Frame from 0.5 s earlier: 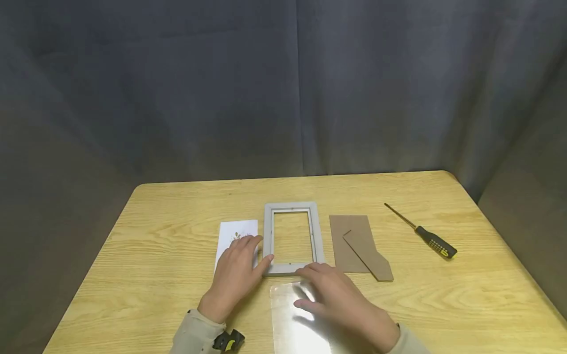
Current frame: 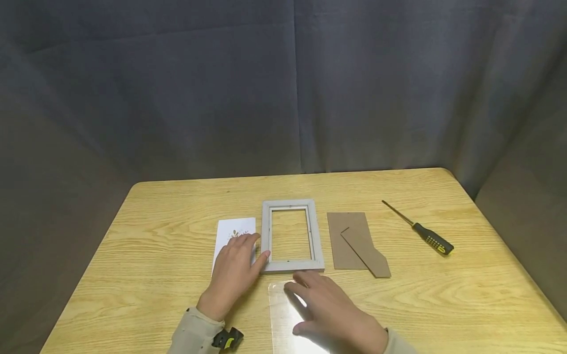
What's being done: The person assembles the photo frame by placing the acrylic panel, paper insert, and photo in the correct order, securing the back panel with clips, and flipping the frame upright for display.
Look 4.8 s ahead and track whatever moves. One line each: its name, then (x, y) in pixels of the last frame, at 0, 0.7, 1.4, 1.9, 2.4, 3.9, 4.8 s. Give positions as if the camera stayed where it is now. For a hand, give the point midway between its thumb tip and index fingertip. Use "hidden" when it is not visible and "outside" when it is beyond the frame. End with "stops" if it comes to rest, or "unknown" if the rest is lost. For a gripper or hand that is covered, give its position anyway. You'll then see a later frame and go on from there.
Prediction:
clear acrylic panel: (298, 320) (305, 326) (308, 325) (306, 309) (309, 281) (299, 223) (292, 221)
left hand: (267, 239) (266, 238) (269, 240) (273, 241) (273, 242) (272, 250) (273, 253)
right hand: (289, 302) (298, 318) (301, 314) (298, 279) (309, 253) (312, 190) (291, 192)

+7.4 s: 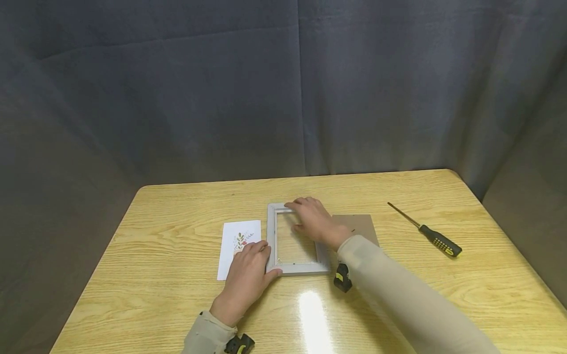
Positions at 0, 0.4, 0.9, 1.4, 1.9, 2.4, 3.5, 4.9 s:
right hand: (290, 214) (289, 217) (289, 219) (288, 220) (292, 228) (291, 231) (291, 222) (301, 234)

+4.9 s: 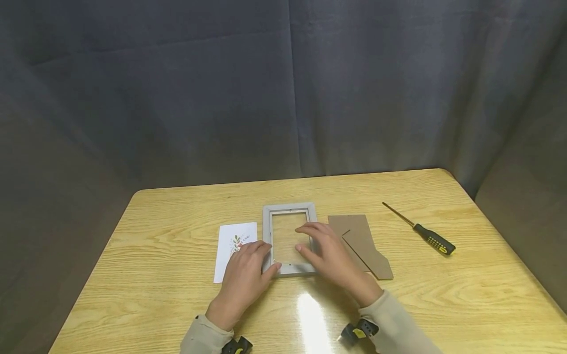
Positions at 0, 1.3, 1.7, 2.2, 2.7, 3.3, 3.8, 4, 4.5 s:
white photo with plant print: (236, 252) (236, 252) (236, 251) (237, 250) (238, 244) (235, 240) (239, 235) (240, 232) (244, 230)
left hand: (278, 251) (255, 242) (254, 249) (253, 251) (242, 246) (238, 237) (235, 232) stops

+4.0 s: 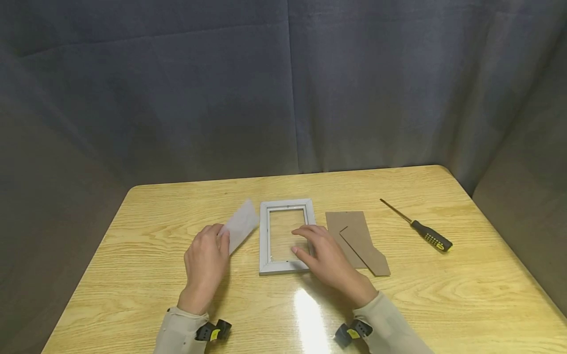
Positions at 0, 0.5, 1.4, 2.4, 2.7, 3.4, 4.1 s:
white photo with plant print: (237, 229) (241, 227) (253, 225) (263, 229) (263, 230) (270, 230) (275, 231)
left hand: (232, 226) (233, 225) (246, 226) (260, 230) (257, 231) (258, 231) (265, 238)

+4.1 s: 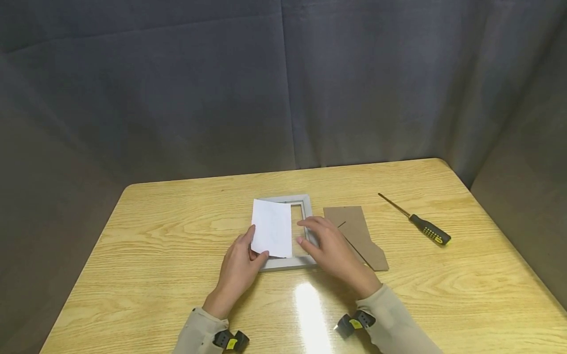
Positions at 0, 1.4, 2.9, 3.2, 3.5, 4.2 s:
white photo with plant print: (272, 228) (283, 229) stops
left hand: (263, 235) (275, 240) (280, 246) (281, 245) (278, 240) (277, 235)

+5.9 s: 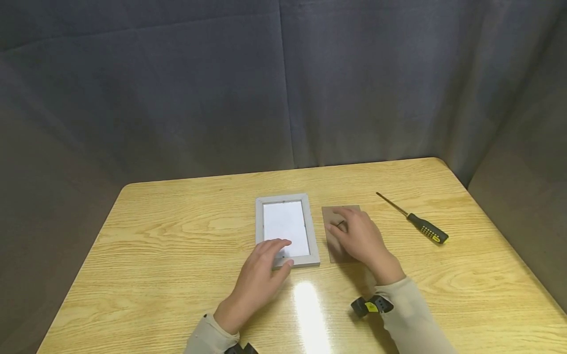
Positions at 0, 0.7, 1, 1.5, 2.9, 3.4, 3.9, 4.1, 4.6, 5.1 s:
brown back panel with stand: (346, 233) (346, 233) (346, 233) (345, 233) (343, 227) (340, 222) (335, 219) (334, 219) (326, 219) (318, 221)
left hand: (293, 248) (298, 253) (302, 257) (307, 261) (309, 263) (306, 260) (301, 257) (298, 254) (286, 244) (278, 239)
right hand: (328, 215) (336, 224) (342, 224) (346, 227) (346, 220) (342, 216) (338, 213) (337, 213) (329, 214) (321, 217)

